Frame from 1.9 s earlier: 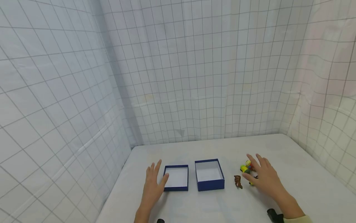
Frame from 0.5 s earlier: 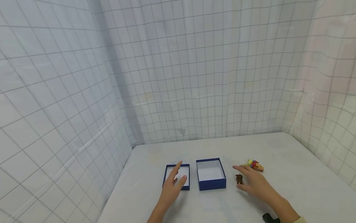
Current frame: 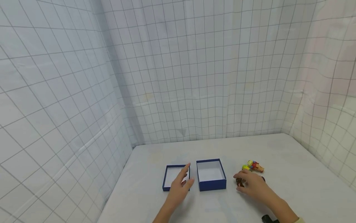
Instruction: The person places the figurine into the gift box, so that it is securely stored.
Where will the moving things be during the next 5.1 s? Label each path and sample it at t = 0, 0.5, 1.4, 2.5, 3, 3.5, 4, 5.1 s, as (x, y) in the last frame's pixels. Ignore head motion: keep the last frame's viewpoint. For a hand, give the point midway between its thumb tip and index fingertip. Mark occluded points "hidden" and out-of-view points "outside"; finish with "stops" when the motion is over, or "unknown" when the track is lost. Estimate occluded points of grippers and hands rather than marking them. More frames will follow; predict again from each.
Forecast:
small brown figurine: (239, 181) (240, 182) (242, 183) (241, 178) (240, 174) (237, 172) (234, 168) (220, 164)
left hand: (187, 169) (196, 172) (194, 175) stops
right hand: (229, 184) (230, 188) (231, 186) (230, 178) (229, 175) (227, 173) (227, 168) (214, 161)

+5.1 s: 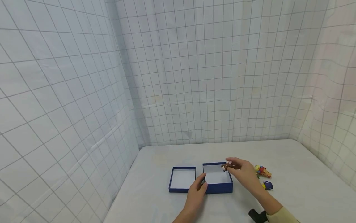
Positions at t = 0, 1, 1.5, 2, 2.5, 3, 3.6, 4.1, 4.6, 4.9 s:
small brown figurine: (227, 167) (217, 173) (213, 177) (211, 180) (211, 180) (210, 181) stops
right hand: (221, 164) (211, 167) (207, 171) (205, 174) (203, 177) (203, 180) (204, 178) (204, 177) (210, 172) (218, 169)

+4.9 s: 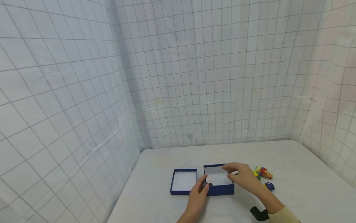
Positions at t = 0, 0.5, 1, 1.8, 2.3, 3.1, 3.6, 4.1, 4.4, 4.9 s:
yellow and green minion figurine: (256, 175) (256, 175) (256, 175) (254, 176) (254, 177) (252, 174) (247, 172) (245, 171) (241, 167) (234, 165)
left hand: (202, 179) (202, 179) (202, 179) (202, 180) (202, 179) (202, 180) (202, 178) (202, 177) (202, 175) (201, 171)
right hand: (219, 171) (235, 167) (243, 170) (243, 176) (244, 178) (242, 174) (238, 172) (236, 170) (232, 167) (225, 163)

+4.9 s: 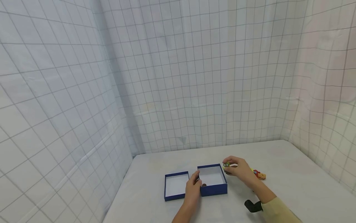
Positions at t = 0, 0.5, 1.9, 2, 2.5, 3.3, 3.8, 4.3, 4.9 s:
yellow and green minion figurine: (227, 167) (219, 168) (211, 181) stops
right hand: (218, 165) (211, 166) (203, 178) (203, 179) (203, 181) (203, 181) (204, 180) (206, 176) (214, 172)

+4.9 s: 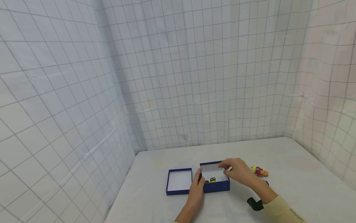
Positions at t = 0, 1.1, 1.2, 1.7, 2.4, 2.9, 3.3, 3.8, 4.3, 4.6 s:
yellow and blue minion figurine: (265, 183) (265, 183) (265, 183) (265, 183) (259, 185) (260, 185) (258, 181) (258, 178) (255, 173) (253, 172)
right hand: (216, 169) (231, 171) (233, 172) (240, 178) (248, 185) (251, 187) (248, 183) (245, 178) (244, 173) (242, 171)

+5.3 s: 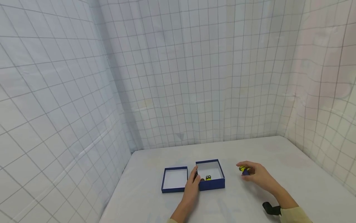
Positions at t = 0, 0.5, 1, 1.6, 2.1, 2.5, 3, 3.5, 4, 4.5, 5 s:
yellow and blue minion figurine: (245, 170) (245, 169) (243, 169) (239, 172) (235, 172) (233, 166) (227, 162) (221, 160) (218, 162) (216, 163) (215, 163)
right hand: (233, 170) (234, 170) (232, 169) (229, 172) (224, 171) (223, 166) (218, 162) (213, 160) (210, 160) stops

